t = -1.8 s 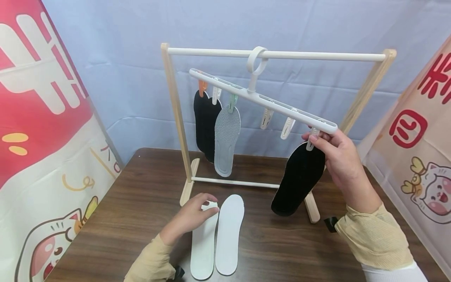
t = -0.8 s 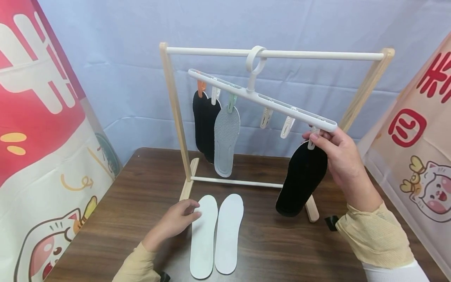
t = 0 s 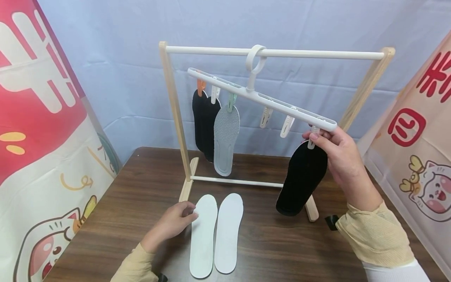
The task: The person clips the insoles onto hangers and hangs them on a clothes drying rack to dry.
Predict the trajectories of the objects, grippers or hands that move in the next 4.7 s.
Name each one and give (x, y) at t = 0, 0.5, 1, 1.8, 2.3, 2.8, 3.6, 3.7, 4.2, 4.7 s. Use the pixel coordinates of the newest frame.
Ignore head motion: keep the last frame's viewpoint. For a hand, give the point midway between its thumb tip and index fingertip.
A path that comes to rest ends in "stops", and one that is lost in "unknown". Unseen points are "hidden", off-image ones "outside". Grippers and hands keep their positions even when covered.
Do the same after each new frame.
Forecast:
black insole: (303, 178) (302, 177) (304, 178) (305, 178) (307, 178) (306, 175) (307, 165) stops
left hand: (201, 211) (200, 214) (199, 216) (203, 221) (204, 222) (203, 218) (205, 216) (205, 215) stops
right hand: (314, 132) (314, 133) (315, 132) (315, 132) (314, 133) (316, 132) (320, 136) (320, 136) (324, 135) (347, 128)

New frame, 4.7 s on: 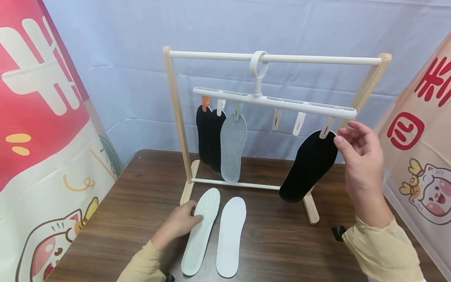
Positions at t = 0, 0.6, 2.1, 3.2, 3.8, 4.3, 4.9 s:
white textured insole: (200, 232) (202, 228) (214, 225) (221, 224) (223, 224) (227, 220) (232, 218)
left hand: (205, 213) (207, 211) (219, 207) (227, 206) (229, 207) (234, 205) (238, 203)
right hand: (346, 130) (348, 133) (313, 129) (305, 117) (304, 109) (305, 105) (298, 112)

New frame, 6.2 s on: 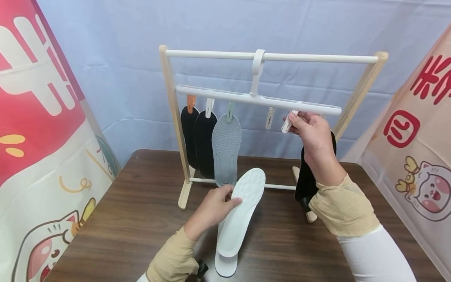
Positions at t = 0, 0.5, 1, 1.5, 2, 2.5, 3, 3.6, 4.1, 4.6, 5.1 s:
white textured insole: (240, 212) (245, 208) (248, 202) (252, 198) (256, 192) (259, 188) (261, 185) (264, 180) (266, 177) (268, 175) (270, 172)
left hand: (244, 198) (248, 192) (252, 186) (254, 183) (259, 177) (261, 173) (262, 170) (265, 165) (268, 163) (270, 160) (272, 157)

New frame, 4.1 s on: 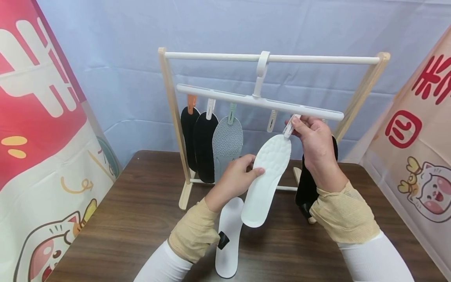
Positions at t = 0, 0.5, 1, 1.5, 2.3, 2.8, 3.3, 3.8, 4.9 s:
white textured insole: (266, 181) (268, 178) (270, 175) (270, 175) (272, 175) (271, 172) (272, 170) (274, 168) (279, 160)
left hand: (267, 166) (269, 163) (271, 160) (272, 160) (272, 161) (271, 165) (266, 172) (264, 179) (245, 198)
right hand: (296, 117) (296, 118) (296, 118) (296, 118) (296, 119) (296, 120) (295, 120) (295, 123) (292, 136)

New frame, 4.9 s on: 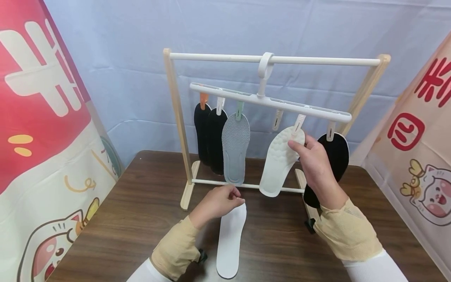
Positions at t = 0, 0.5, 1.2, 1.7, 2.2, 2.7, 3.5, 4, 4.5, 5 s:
white smooth insole: (231, 238) (231, 238) (231, 238) (231, 237) (230, 239) (231, 236) (232, 225) (233, 223) (233, 220) (235, 218)
left hand: (246, 199) (235, 211) (229, 222) (231, 223) (231, 224) (235, 222) (240, 212) (240, 209) (240, 207) (242, 204)
right hand: (294, 137) (292, 147) (290, 157) (289, 160) (287, 167) (287, 173) (284, 187) (283, 194) (281, 194) (280, 175)

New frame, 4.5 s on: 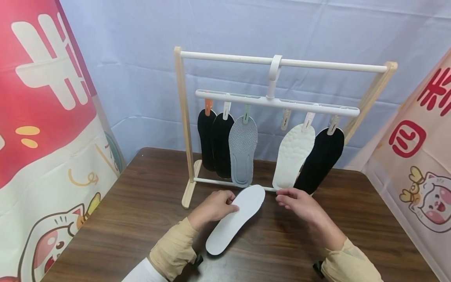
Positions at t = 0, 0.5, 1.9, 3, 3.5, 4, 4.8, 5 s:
white smooth insole: (235, 219) (238, 217) (245, 200) (249, 190) (251, 188) (252, 187) stops
left hand: (242, 207) (244, 204) (249, 187) (252, 177) (255, 175) (255, 174) stops
right hand: (282, 195) (282, 176) (283, 149) (289, 133) (289, 129) (290, 125) (291, 115) (290, 113)

